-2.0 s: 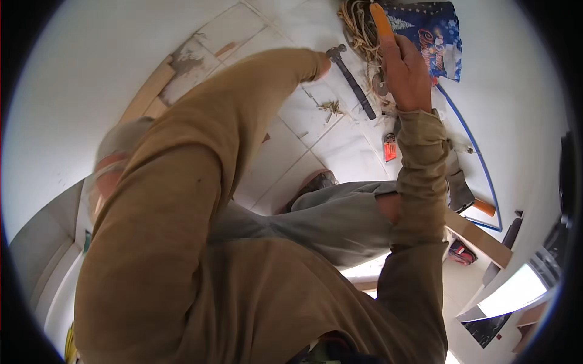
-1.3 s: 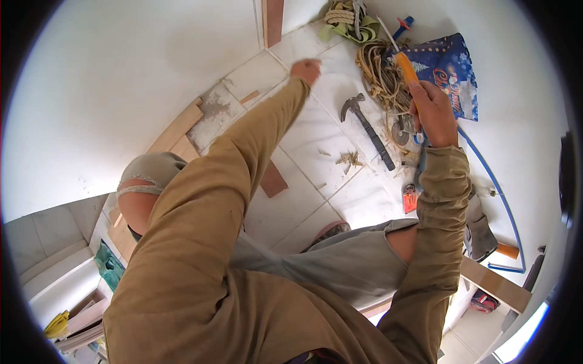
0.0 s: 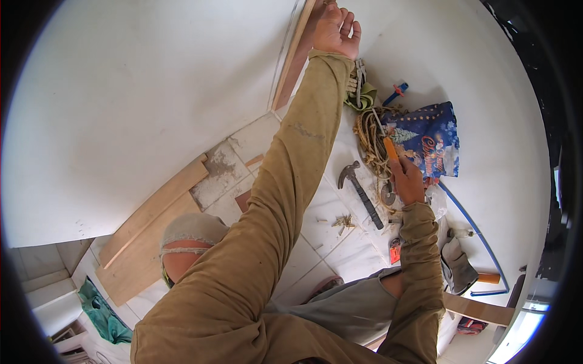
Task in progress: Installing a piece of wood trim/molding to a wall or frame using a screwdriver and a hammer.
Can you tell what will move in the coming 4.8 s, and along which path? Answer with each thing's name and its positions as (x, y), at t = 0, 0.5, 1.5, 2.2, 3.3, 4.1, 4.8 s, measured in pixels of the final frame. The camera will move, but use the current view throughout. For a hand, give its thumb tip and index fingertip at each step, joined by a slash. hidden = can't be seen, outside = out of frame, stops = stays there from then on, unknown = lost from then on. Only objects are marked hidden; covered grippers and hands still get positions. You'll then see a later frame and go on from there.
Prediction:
orange-handled screwdriver: (389, 146) (381, 141) (426, 120) (415, 96) (378, 43) (377, 42) (380, 38)
left hand: (334, 7)/(334, 8) (329, 6)/(328, 2) (389, 36)/(394, 39) (372, 22)/(377, 25) (332, 7)/(333, 5) (345, 10)/(344, 8) (343, 4)/(346, 3)
right hand: (394, 161)/(391, 168) (387, 154)/(385, 161) (429, 154)/(430, 143) (427, 137)/(429, 119) (409, 75)/(411, 69) (406, 78)/(406, 58) (406, 75)/(409, 52)

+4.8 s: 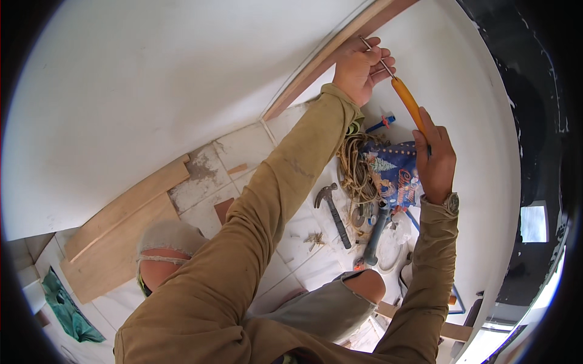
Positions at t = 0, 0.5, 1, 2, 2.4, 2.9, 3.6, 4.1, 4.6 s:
right hand: (415, 129)/(424, 109) (431, 128)/(427, 118) (428, 124)/(426, 110) (436, 125)/(424, 112) (428, 120)/(427, 104) (424, 128)/(426, 108) (418, 124)/(424, 97) stops

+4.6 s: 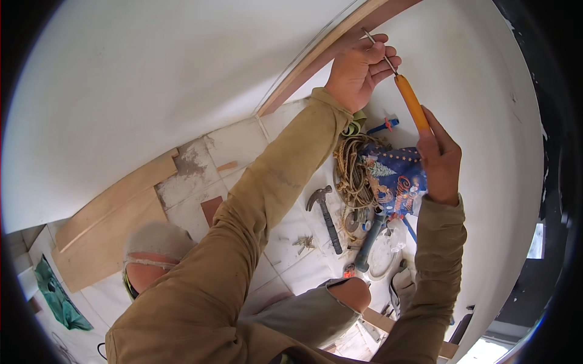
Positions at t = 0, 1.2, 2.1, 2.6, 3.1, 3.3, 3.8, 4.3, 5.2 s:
orange-handled screwdriver: (403, 85) (402, 77) (408, 75) (396, 85) (398, 117) (348, 131) (331, 70) hidden hidden
black claw hammer: (328, 218) (328, 218) (328, 218) (328, 218) (329, 211) (325, 218) (384, 61) outside (371, 8)
left hand: (378, 41)/(381, 39) (377, 38)/(378, 34) (379, 37)/(383, 35) (374, 39)/(381, 36) (387, 52)/(401, 58) (364, 80)/(368, 86) (332, 73)/(336, 57) (334, 74)/(339, 57) (337, 76)/(339, 60)
right hand: (419, 129)/(427, 106) (427, 117)/(427, 96) (431, 114)/(422, 96) (420, 125)/(423, 104) (332, 225)/(341, 213) (318, 221)/(330, 219) (434, 71)/(398, 66) (433, 28)/(391, 21) (426, 24)/(386, 18)

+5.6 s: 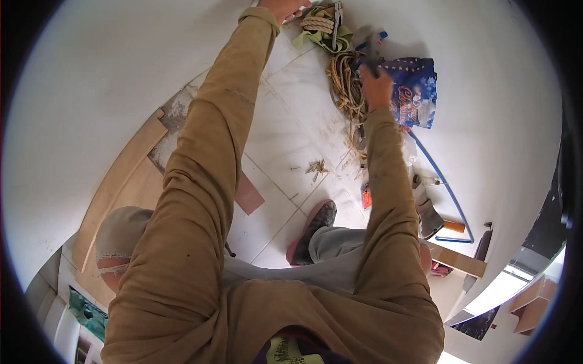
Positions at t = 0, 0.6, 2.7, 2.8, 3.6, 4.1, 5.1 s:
orange-handled screwdriver: hidden (341, 65) outside outside outside outside outside
black claw hammer: (373, 66) (334, 118) (327, 124) stops
left hand: outside (357, 23)/(363, 25) outside outside outside outside outside
right hand: (357, 66)/(360, 70) (328, 117)/(335, 114) (427, 20)/(431, 1) (421, 19)/(423, 1) (411, 23)/(413, 1) (424, 19)/outside (424, 27)/outside

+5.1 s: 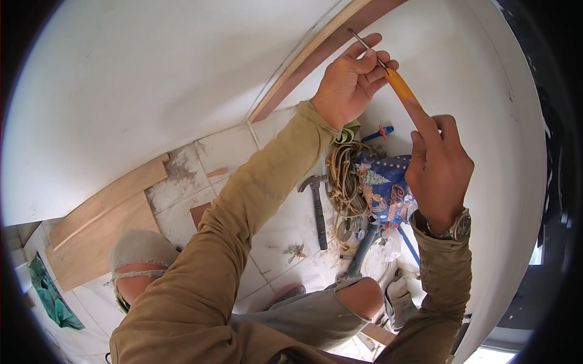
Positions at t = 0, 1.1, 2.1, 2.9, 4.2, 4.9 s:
orange-handled screwdriver: (396, 81) (433, 224) (350, 183) (335, 177) (285, 145) (290, 143)
left hand: (374, 51)/(377, 41) (336, 107)/(333, 124) (331, 134)/(335, 135) (305, 129)/(309, 131) (278, 123)/(279, 119) (304, 153)/(302, 149)
right hand: (419, 136)/(412, 103) (435, 226)/(438, 205) (357, 218)/(361, 202) (343, 201)/(342, 191) (297, 164)/(296, 160) (318, 161)/(312, 159)

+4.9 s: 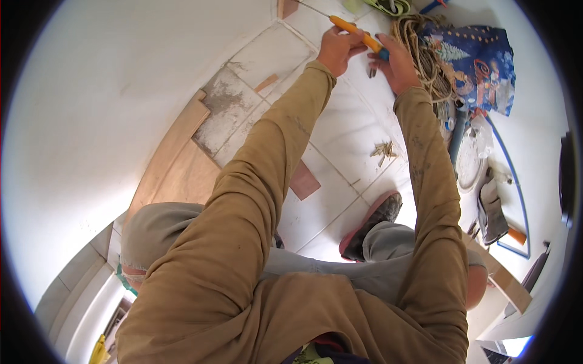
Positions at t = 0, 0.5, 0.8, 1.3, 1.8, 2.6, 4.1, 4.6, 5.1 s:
left hand: (366, 31)/(362, 28) (372, 25)/(362, 22) (362, 23)/(356, 19) (351, 25)/(351, 20) (333, 13)/(324, 5) (323, 11)/(308, 5) (323, 13)/(312, 5) stops
right hand: (386, 38)/(379, 38) (383, 36)/(383, 34) (383, 33)/(373, 39) (367, 53)/(369, 40) (373, 51)/(359, 52) (363, 47)/(361, 43) (367, 45)/(358, 45) (366, 44)/(363, 35) (367, 44)/(354, 43)

